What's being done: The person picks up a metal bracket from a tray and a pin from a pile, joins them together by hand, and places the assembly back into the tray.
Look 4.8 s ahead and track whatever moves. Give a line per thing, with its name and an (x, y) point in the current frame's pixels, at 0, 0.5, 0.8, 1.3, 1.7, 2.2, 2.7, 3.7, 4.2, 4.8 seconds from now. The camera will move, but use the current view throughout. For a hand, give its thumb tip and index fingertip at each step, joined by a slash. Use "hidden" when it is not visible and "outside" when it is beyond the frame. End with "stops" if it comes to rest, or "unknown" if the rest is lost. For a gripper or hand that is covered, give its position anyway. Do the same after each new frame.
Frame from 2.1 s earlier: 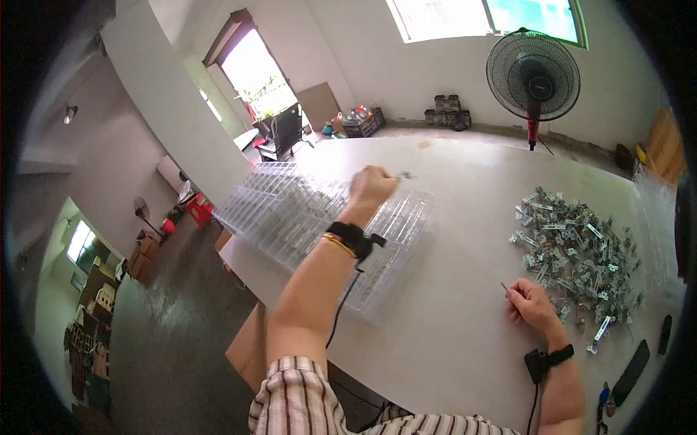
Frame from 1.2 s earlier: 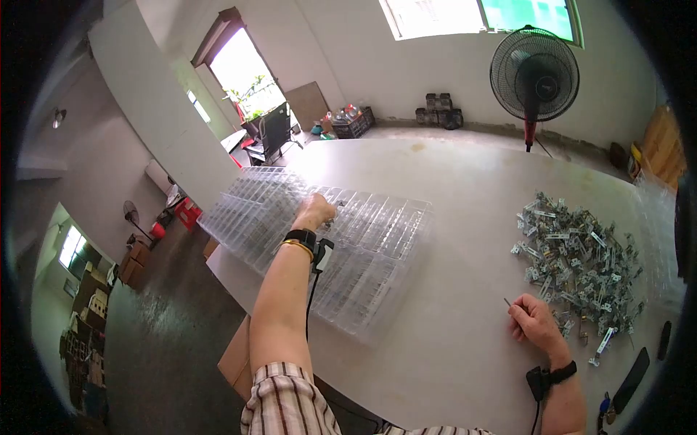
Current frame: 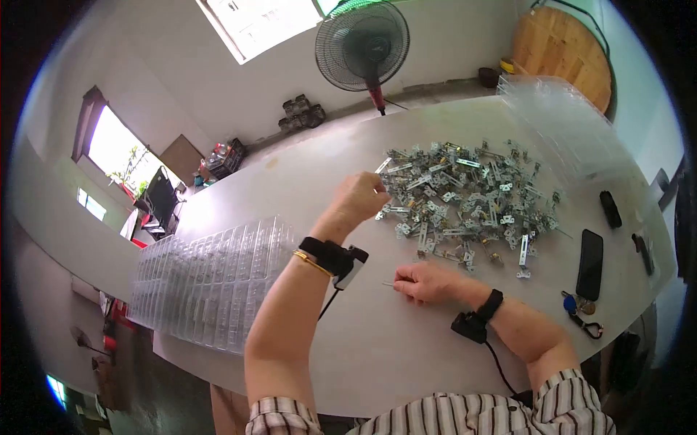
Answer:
thin metal pin: (389, 285) (391, 298) (391, 298) (390, 299) (392, 298) (393, 289) (400, 262) (398, 265) (397, 262) (402, 270)
metal bracket: hidden hidden hidden (418, 204) (411, 198) (370, 251) (377, 267) (379, 273) (386, 270) (392, 275)
left hand: (384, 195)/(378, 193) (412, 210)/(416, 204) (410, 209)/(419, 201) (416, 202)/(421, 198) (412, 192)/(413, 188) (370, 237)/(375, 247) (374, 250)/(379, 268) (383, 258)/(380, 276) (393, 266)/(390, 278) (399, 273)/(396, 273)
right hand: (397, 286)/(401, 290) (399, 299)/(405, 303) (399, 300)/(405, 303) (400, 300)/(404, 303) (401, 299)/(406, 304) (402, 291)/(404, 298) (406, 267)/(406, 274) (406, 272)/(407, 275) (406, 271)/(402, 268) (406, 271)/(406, 274)

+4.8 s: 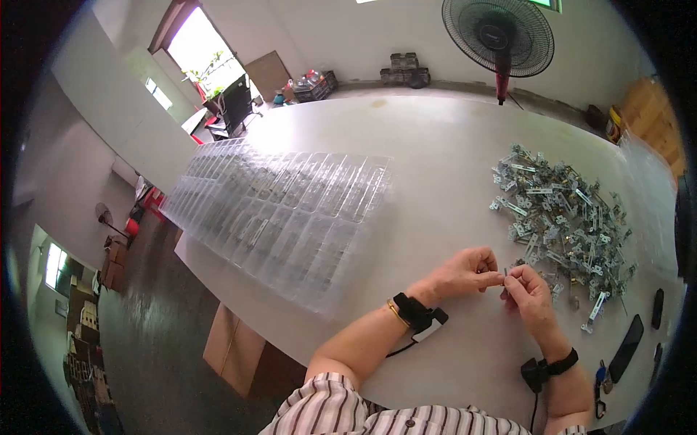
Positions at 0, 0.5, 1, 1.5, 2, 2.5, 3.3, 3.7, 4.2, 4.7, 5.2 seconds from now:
thin metal pin: (505, 275) (517, 266) (510, 267) (509, 268) (506, 269) (521, 262) (532, 255) (522, 260) (511, 266) (511, 270) (507, 272)
metal bracket: (492, 275) (496, 265) (490, 262) (494, 265) (496, 275) (495, 280) (508, 254) (496, 255) (494, 267) (497, 267) (493, 277)
left hand: (502, 277)/(494, 274) (496, 257)/(493, 264) (491, 245)/(490, 255) (498, 257)/(493, 260) (503, 271)/(496, 272) (505, 281)/(498, 280) (494, 249)/(507, 242) (489, 249)/(503, 247) (499, 263)/(504, 268) (506, 274)/(504, 277) (503, 287)/(499, 286)
right hand: (510, 277)/(506, 280) (530, 263)/(526, 264) (514, 275)/(511, 276) (514, 275)/(513, 274) (517, 273)/(507, 274) (518, 271)/(516, 272) (537, 260)/(530, 260) (523, 267)/(518, 268) (517, 276)/(516, 276) (516, 277)/(519, 273) (512, 281)/(514, 280)

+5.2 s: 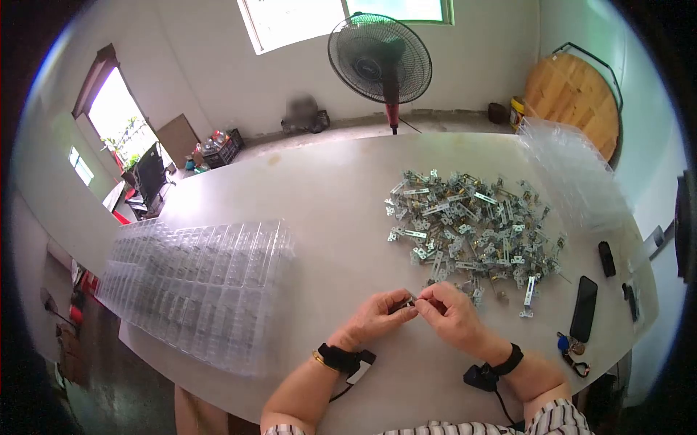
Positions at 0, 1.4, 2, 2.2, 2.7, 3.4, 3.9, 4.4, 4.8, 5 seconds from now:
thin metal pin: (413, 297) (416, 290) (419, 287) (425, 281) (432, 275) (429, 278) (419, 295) (418, 292) (408, 307) (408, 307)
metal bracket: (402, 304) (404, 298) (413, 314) (405, 303) (419, 292) (413, 281) (419, 288) (412, 280) (386, 275) (382, 274)
left hand: (415, 311)/(414, 310) (410, 303)/(415, 299) (423, 321)/(420, 320) (418, 308)/(409, 311) (409, 295)/(415, 289) (405, 292)/(412, 284) (409, 300)/(407, 286) (405, 292)/(402, 285) (383, 275)/(384, 277) (383, 275)/(381, 278)
right hand: (420, 304)/(423, 302) (428, 297)/(425, 293) (422, 299)/(420, 298) (431, 288)/(430, 284) (434, 283)/(431, 286) (436, 284)/(435, 284) (428, 297)/(431, 296) (426, 299)/(427, 301) (416, 311)/(417, 314) unknown

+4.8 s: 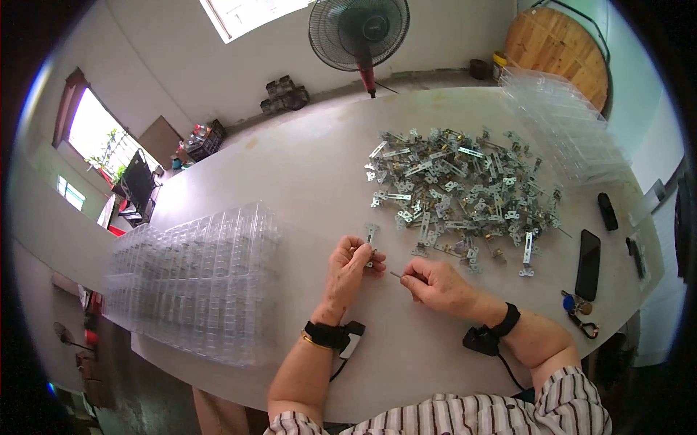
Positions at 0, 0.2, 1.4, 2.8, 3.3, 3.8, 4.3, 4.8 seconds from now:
thin metal pin: (396, 275) (396, 275) (397, 274) (397, 273) (397, 274) (394, 278) (404, 303) (411, 313)
metal bracket: (370, 244) (367, 243) (363, 237) (192, 306) hidden hidden hidden hidden
left hand: (367, 244)/(369, 247) (367, 245)/(366, 248) (366, 243)/(357, 248) (194, 312)/(190, 314) (192, 300)/(185, 305) (415, 267)/(405, 264) (370, 205)/(370, 201) (402, 226)/(398, 226)

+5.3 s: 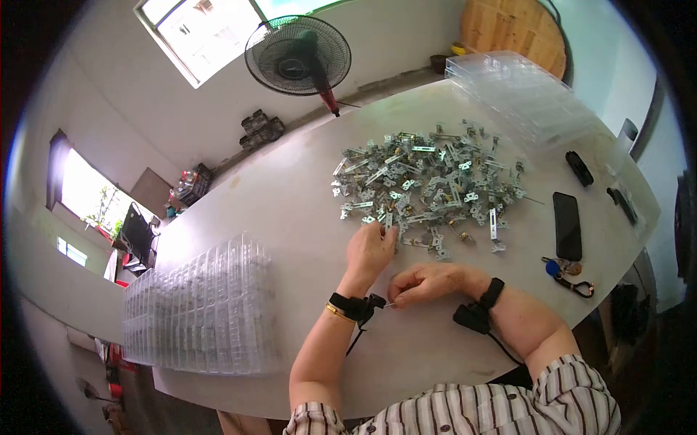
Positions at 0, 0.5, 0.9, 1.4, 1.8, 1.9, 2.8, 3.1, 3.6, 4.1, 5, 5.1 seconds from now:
thin metal pin: (389, 306) (389, 305) (390, 302) (389, 298) (386, 254) (382, 256) (381, 261) (383, 263) (391, 249) (384, 259) stops
metal bracket: (389, 223) (392, 237) (378, 267) (375, 247) (369, 262) (367, 264) (372, 269) (372, 274) (366, 272) (364, 269) (379, 281) (379, 283)
left hand: (395, 229)/(383, 240) (396, 237)/(385, 248) (382, 254)/(376, 262) (378, 250)/(375, 247) (370, 245)/(378, 252) (366, 250)/(376, 260) (373, 261)/(377, 271) (381, 268)/(382, 274) (362, 257)/(372, 267) (359, 255)/(368, 264) (379, 274)/(382, 282) (381, 276)/(383, 284)
right hand: (398, 303)/(398, 306) (398, 303)/(397, 305) (399, 302)/(399, 304) (397, 300)/(398, 302) (395, 261)/(394, 269) (393, 262)/(392, 268) (391, 263)/(390, 262) (388, 269)/(387, 269) (395, 255)/(396, 259) (389, 266)/(391, 267) (391, 267)/(388, 272) (389, 267)/(388, 273)

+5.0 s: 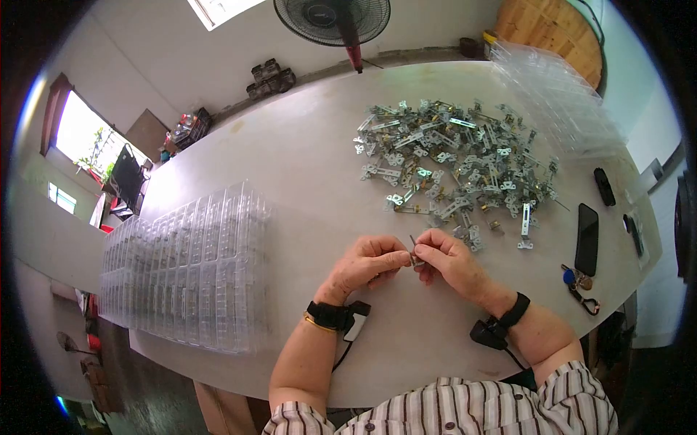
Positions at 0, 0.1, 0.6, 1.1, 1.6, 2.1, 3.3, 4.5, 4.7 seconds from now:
thin metal pin: (413, 241) (412, 241) (406, 248) (429, 220) (419, 232) (412, 239) (425, 226) (412, 232) (410, 231)
metal bracket: (405, 260) (405, 263) (389, 258) (400, 227) (382, 238) (394, 244) (402, 250) stops
left hand: (407, 253)/(406, 261) (409, 255)/(407, 264) (393, 234)/(400, 251) (382, 228)/(399, 211) (380, 229)/(393, 230) (397, 239)/(402, 249) (409, 252)/(411, 258) stops
right hand: (420, 246)/(415, 251) (419, 246)/(415, 253) (416, 260)/(420, 255) (437, 227)/(430, 227) (425, 239)/(421, 238) (421, 247)/(419, 250) (429, 237)/(427, 238) (427, 239)/(420, 239) (426, 232)/(416, 235)

